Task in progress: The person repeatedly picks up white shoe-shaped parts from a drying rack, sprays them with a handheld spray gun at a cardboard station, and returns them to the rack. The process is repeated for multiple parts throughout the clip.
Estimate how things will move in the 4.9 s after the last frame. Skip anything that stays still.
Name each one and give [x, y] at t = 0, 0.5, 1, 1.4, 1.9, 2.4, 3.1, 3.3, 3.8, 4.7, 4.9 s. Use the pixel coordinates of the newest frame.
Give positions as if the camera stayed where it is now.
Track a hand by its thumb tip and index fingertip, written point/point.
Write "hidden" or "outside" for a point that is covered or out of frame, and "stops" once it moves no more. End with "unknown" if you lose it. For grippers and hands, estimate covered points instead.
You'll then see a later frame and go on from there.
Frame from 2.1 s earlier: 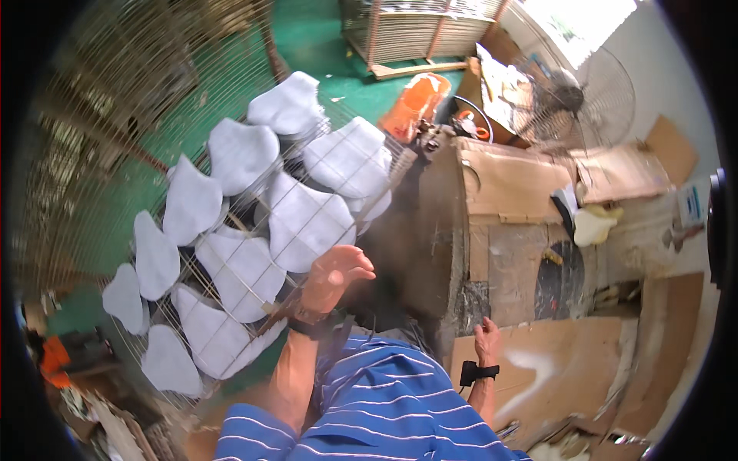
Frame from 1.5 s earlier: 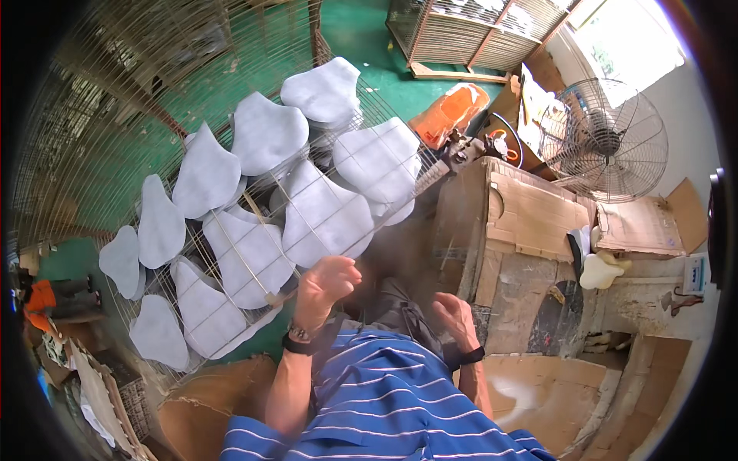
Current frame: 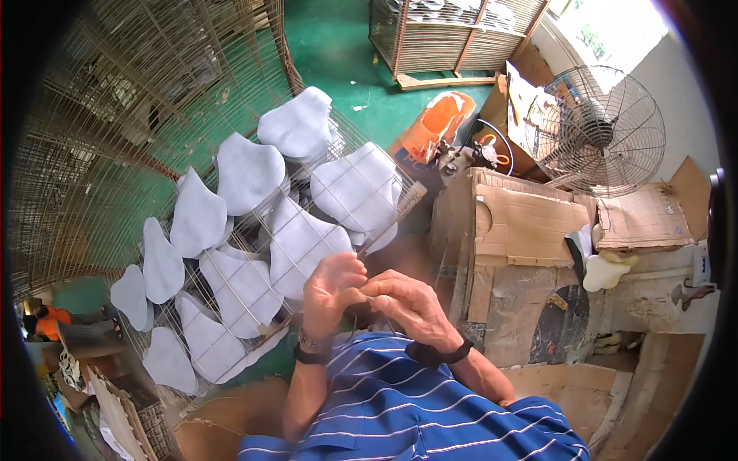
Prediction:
left hand: [366, 294]/[351, 256] [359, 303]/[343, 261] [327, 295]/[315, 249] [354, 301]/[341, 249] [357, 324]/[350, 255] [345, 297]/[327, 240] [326, 294]/[335, 238] [341, 286]/[335, 235] [341, 279]/[348, 238] [313, 273]/[312, 240] [314, 274]/[314, 242]
right hand: [378, 298]/[365, 295] [357, 298]/[361, 298] [424, 269]/[418, 275] [359, 302]/[355, 295] [378, 293]/[379, 299] [352, 307]/[349, 296] [358, 286]/[354, 281] [347, 295]/[344, 286] [352, 271]/[346, 282] [373, 259]/[352, 257] [373, 255]/[351, 251]

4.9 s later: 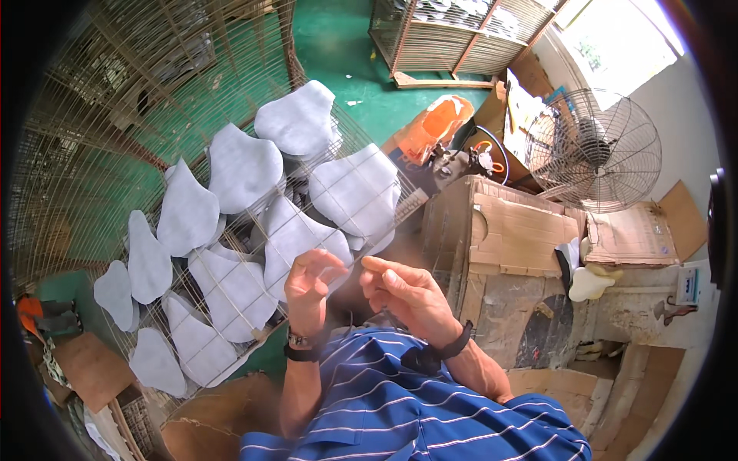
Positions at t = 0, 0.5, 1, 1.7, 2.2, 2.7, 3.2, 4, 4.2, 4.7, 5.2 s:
left hand: [326, 288]/[322, 252] [329, 285]/[326, 254] [357, 279]/[356, 252] [405, 272]/[408, 257] [391, 274]/[392, 259] [423, 287]/[428, 271] [431, 345]/[444, 283] [382, 337]/[442, 284] [373, 331]/[446, 287] [407, 353]/[437, 290] [238, 349]/[282, 278]
right hand: [391, 271]/[365, 265] [425, 273]/[410, 278] [471, 302]/[459, 296] [474, 394]/[464, 402] [466, 394]/[458, 397] [464, 342]/[458, 341] [443, 344]/[449, 337] [460, 307]/[464, 300] [457, 301]/[463, 291] [446, 282]/[441, 291] [352, 291]/[348, 287]

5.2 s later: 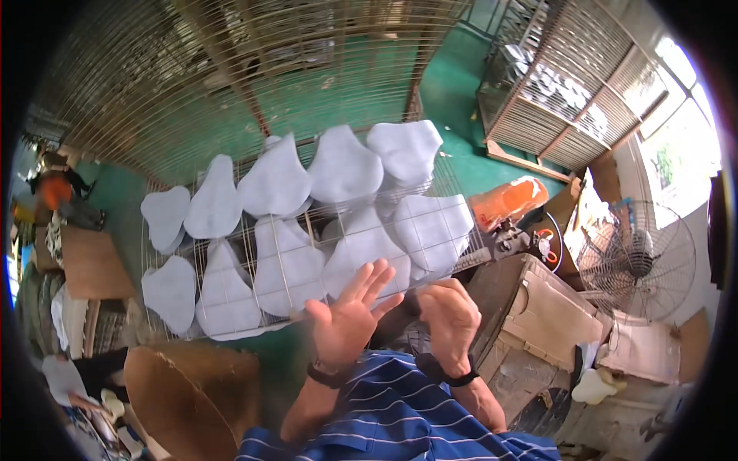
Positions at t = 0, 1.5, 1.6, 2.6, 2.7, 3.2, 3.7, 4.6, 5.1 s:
left hand: [306, 304]/[374, 264] [332, 329]/[327, 297] [332, 329]/[327, 297] [348, 327]/[339, 301] [349, 330]/[340, 305] [358, 324]/[356, 302] [387, 320]/[389, 297] [459, 346]/[467, 329] [436, 339]/[451, 327]
right hand: [426, 297]/[425, 293] [365, 276]/[361, 281] [368, 278]/[364, 283] [391, 293]/[396, 307] [388, 298]/[387, 308] [421, 297]/[417, 316] [455, 319]/[436, 312] [440, 456]/[436, 458] [444, 451]/[438, 453]

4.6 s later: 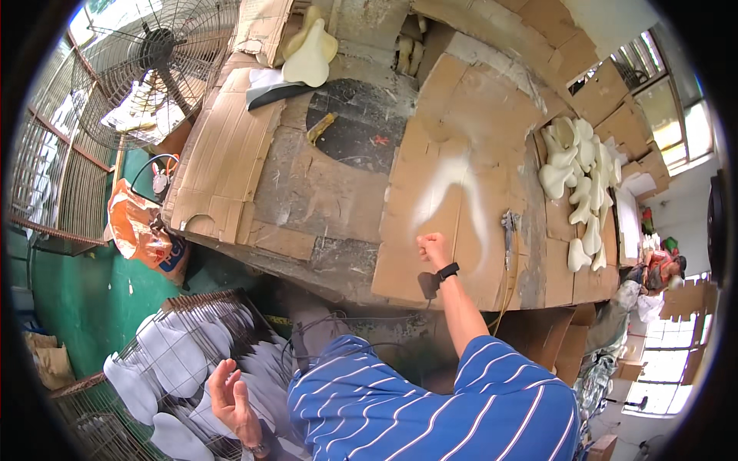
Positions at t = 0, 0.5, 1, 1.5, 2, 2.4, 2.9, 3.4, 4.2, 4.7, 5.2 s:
left hand: [238, 380]/[222, 362] [248, 386]/[231, 370] [247, 396]/[231, 385] outside/[195, 429] outside/[200, 416] outside/[203, 413] [239, 438]/[240, 439] [228, 446]/[244, 437] outside/[192, 431] outside/[189, 426] outside/[189, 434]
right hand: [417, 237]/[421, 240] [413, 224]/[416, 231] [388, 247]/[386, 243] [273, 290]/[277, 289] [211, 419]/[199, 405] [192, 403]/[209, 411] [180, 352]/[200, 359] [212, 451]/[224, 444] [185, 432]/[196, 435] [174, 424]/[193, 437] [185, 425]/[187, 430]

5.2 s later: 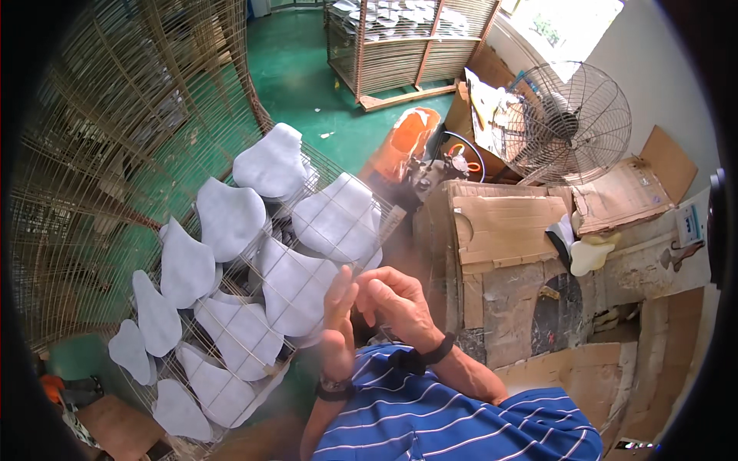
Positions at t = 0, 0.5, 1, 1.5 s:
left hand: [321, 339]/[354, 285] [329, 330]/[344, 291] [336, 320]/[351, 297] [338, 318]/[350, 295]
right hand: [376, 283]/[360, 282] [393, 285]/[385, 292] [400, 273]/[397, 288] [400, 270]/[394, 289]

